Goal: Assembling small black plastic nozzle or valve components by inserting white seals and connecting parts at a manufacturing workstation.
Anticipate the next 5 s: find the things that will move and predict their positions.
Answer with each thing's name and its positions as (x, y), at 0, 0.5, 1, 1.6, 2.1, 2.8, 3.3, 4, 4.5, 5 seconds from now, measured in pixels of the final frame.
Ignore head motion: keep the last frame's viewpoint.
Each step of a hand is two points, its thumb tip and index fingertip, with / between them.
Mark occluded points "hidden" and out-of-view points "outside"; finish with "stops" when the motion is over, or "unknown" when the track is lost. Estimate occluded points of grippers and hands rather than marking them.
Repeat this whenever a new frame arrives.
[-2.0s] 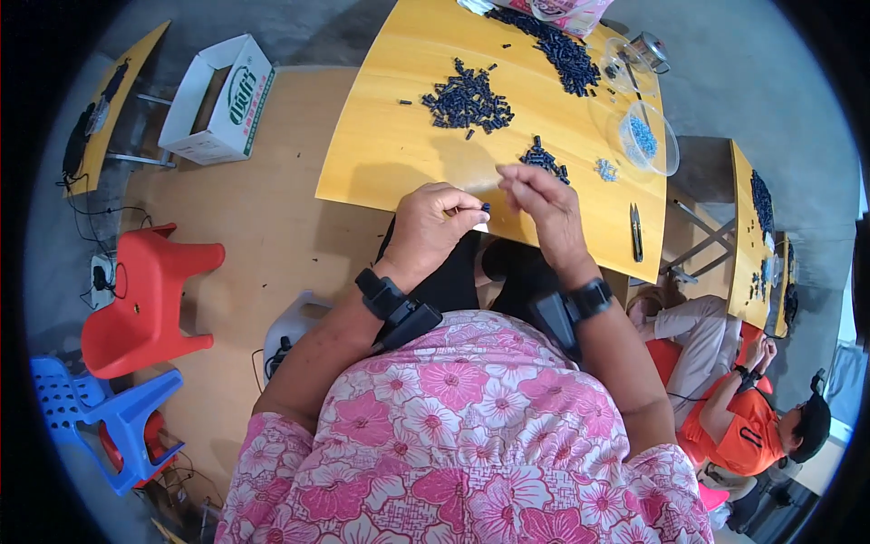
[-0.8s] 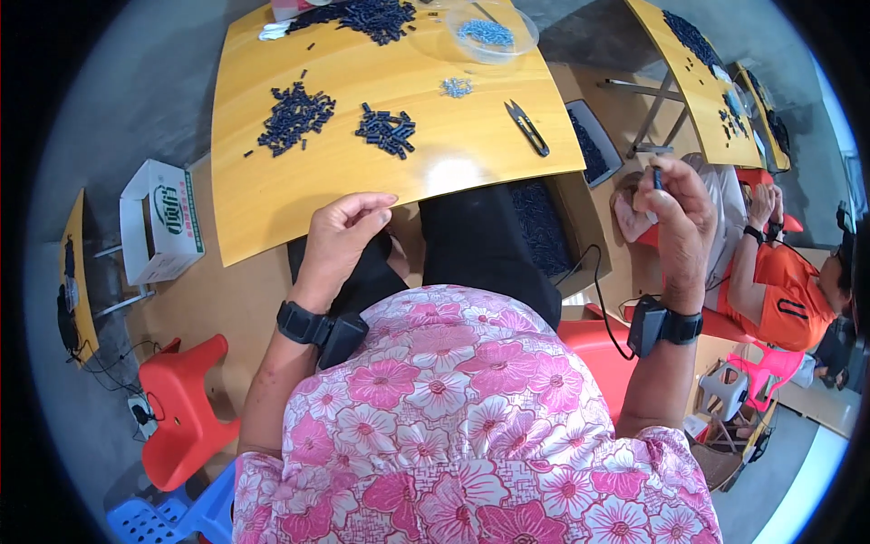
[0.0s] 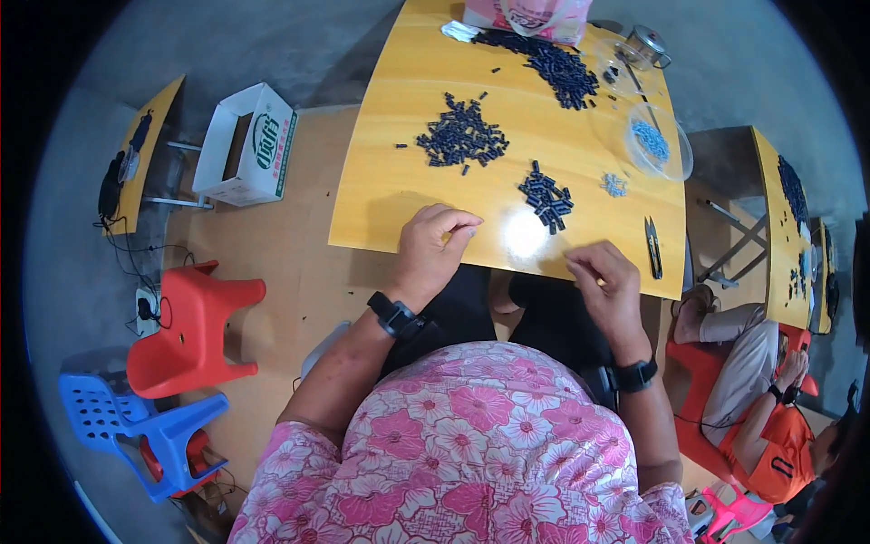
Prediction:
small black plastic nozzle: hidden hidden (527, 190) (528, 200) (516, 235) (524, 250) (520, 253) (511, 244) (514, 239) (516, 239)
left hand: (468, 231)/(473, 225) (468, 235)/(472, 233) (471, 236)/(474, 233) (474, 235)/(477, 232) (510, 244)/(512, 238) (513, 256)/(520, 259) (514, 261)/(512, 254) (506, 250)/(504, 243) stops
right hand: (573, 267)/(572, 260) (558, 184)/(557, 181) (534, 197)/(531, 188) (532, 206)/(531, 195) (523, 243)/(523, 233) (531, 258)/(526, 247) (530, 256)/(527, 246) (609, 196)/(608, 191) (599, 207)/(599, 204) (569, 235)/(571, 232)

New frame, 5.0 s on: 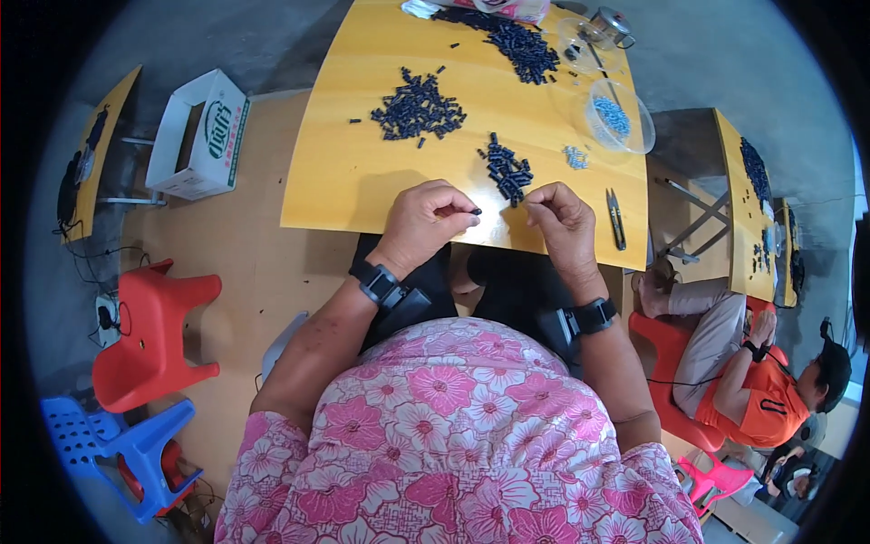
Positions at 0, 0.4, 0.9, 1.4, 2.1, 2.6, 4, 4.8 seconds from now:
small black plastic nozzle: (474, 212) (473, 222) (473, 227) (477, 231) (478, 223) (467, 225) (431, 202) (473, 230)
left hand: (468, 219)/(467, 214) (466, 229)/(462, 223) (466, 232)/(459, 226) (468, 235)/(464, 228) (474, 235)/(471, 231) (463, 235)/(464, 230) (430, 211)/(426, 206) (469, 239)/(466, 231)
right hand: (529, 207)/(531, 204) (495, 221)/(499, 207) (491, 227)/(496, 209) (496, 228)/(491, 214) (496, 232)/(489, 222) (491, 234)/(477, 226) (440, 199)/(437, 186) (487, 228)/(484, 216)

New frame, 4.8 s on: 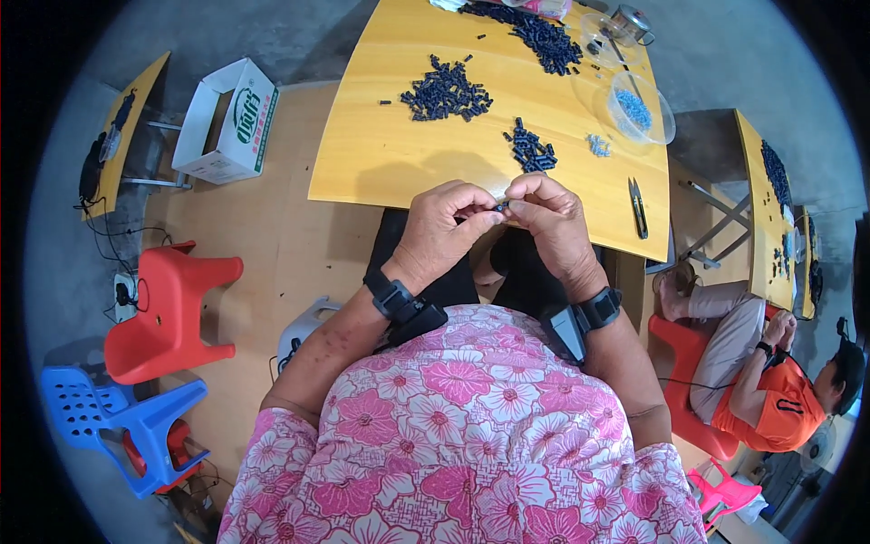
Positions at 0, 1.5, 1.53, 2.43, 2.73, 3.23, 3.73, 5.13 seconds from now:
left hand: (494, 217)/(491, 209) (487, 213)/(481, 204) (487, 212)/(481, 203) (483, 206)/(482, 199) (483, 208)/(481, 199) (483, 209)/(482, 202) (475, 208)/(478, 207) (487, 217)/(485, 213)
right hand: (511, 207)/(509, 195) (502, 204)/(495, 195) (502, 203)/(495, 194) (502, 201)/(501, 189) (503, 201)/(500, 191) (508, 200)/(494, 195) (502, 216)/(486, 200) (511, 212)/(501, 206)

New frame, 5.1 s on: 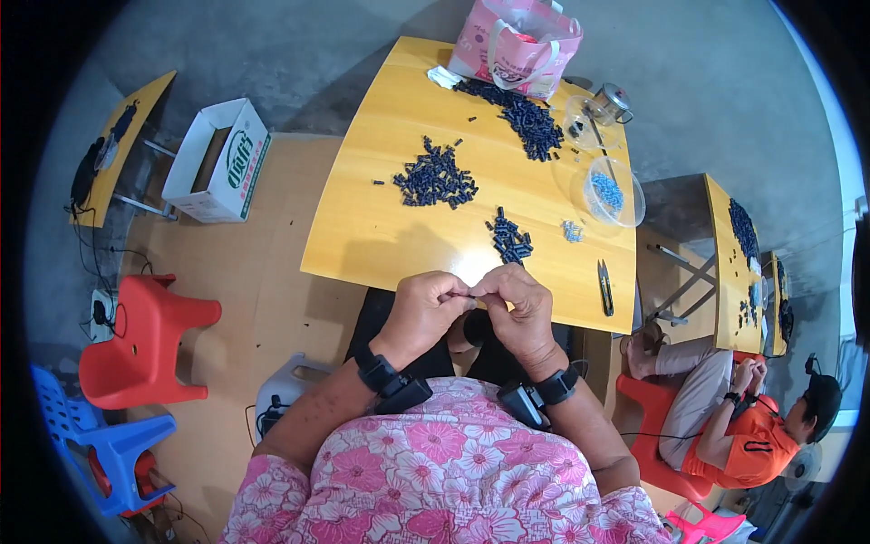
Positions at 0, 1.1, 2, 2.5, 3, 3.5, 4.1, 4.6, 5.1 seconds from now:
small black plastic nozzle: (470, 295) (471, 271) (472, 275) (474, 274) (465, 271) hidden hidden hidden (463, 266)
left hand: (467, 299)/(465, 295) (465, 282)/(468, 276) (465, 280)/(473, 279) (467, 280)/(473, 277) (459, 275)/(458, 270) (459, 277)/(455, 263) (462, 280)/(455, 255) (458, 280)/(456, 269) (454, 274)/(458, 271)
right hand: (489, 295)/(481, 290) (486, 278)/(477, 265) (468, 293)/(470, 265) (472, 289)/(474, 266) (492, 245)/(485, 225) (417, 232)/(411, 212) (406, 254)/(413, 224) (419, 253)/(420, 231) (473, 276)/(468, 259)

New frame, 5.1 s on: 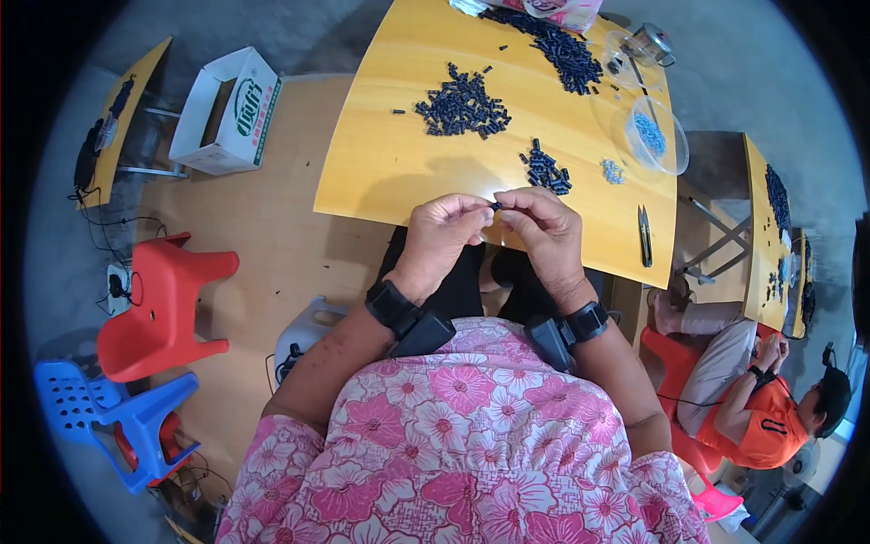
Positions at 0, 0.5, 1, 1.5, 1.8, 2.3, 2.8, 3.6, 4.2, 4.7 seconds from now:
small black plastic nozzle: (495, 205) (509, 225) (586, 255) hidden hidden hidden hidden hidden hidden hidden
left hand: (485, 214)/(489, 210) (496, 229)/(505, 226) (528, 245)/(533, 241) (669, 531)/(632, 527) outside outside outside outside outside (488, 221)/(494, 219)
right hand: (505, 217)/(500, 198) (510, 242)/(513, 216) (588, 268)/(594, 246) (638, 315)/(649, 292) (607, 313)/(608, 296) (596, 321)/(594, 304) (598, 321)/(594, 305) (594, 323)/(592, 307) (598, 322)/(598, 308) (575, 249)/(576, 242)

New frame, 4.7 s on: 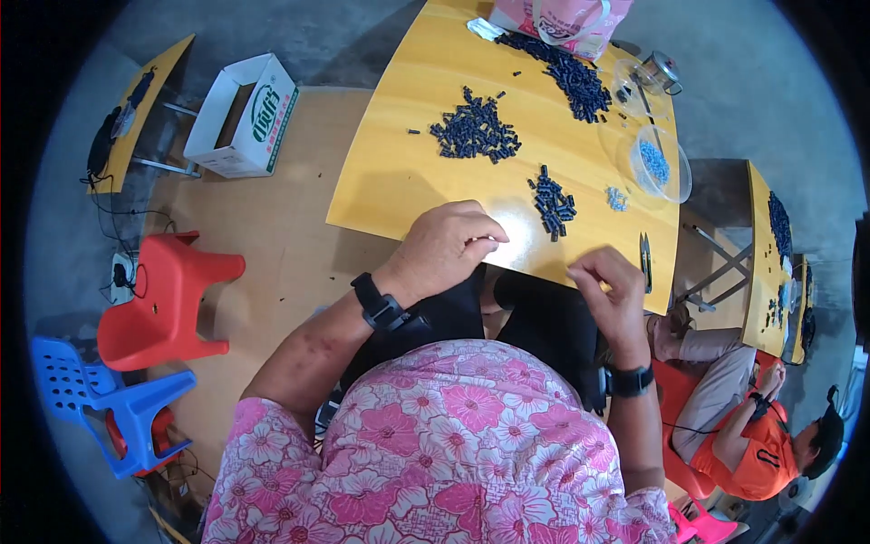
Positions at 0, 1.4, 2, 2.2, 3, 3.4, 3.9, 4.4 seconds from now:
small black plastic nozzle: hidden (556, 240) (553, 237) (553, 240) (552, 261) (548, 262) (550, 263) (548, 270)
left hand: (494, 243)/(500, 241) (471, 230)/(478, 221) (472, 227)/(478, 221) (485, 234)/(492, 226) (547, 269)/(552, 257) (544, 272)/(551, 257) (548, 270)/(551, 268) (540, 269)/(548, 263)
right hand: (578, 274)/(579, 267) (557, 248)/(564, 245) (561, 245)/(565, 240) (563, 248)/(565, 241) (556, 268)/(561, 257) (549, 272)/(557, 264) (552, 275)/(558, 251) (550, 275)/(553, 266)

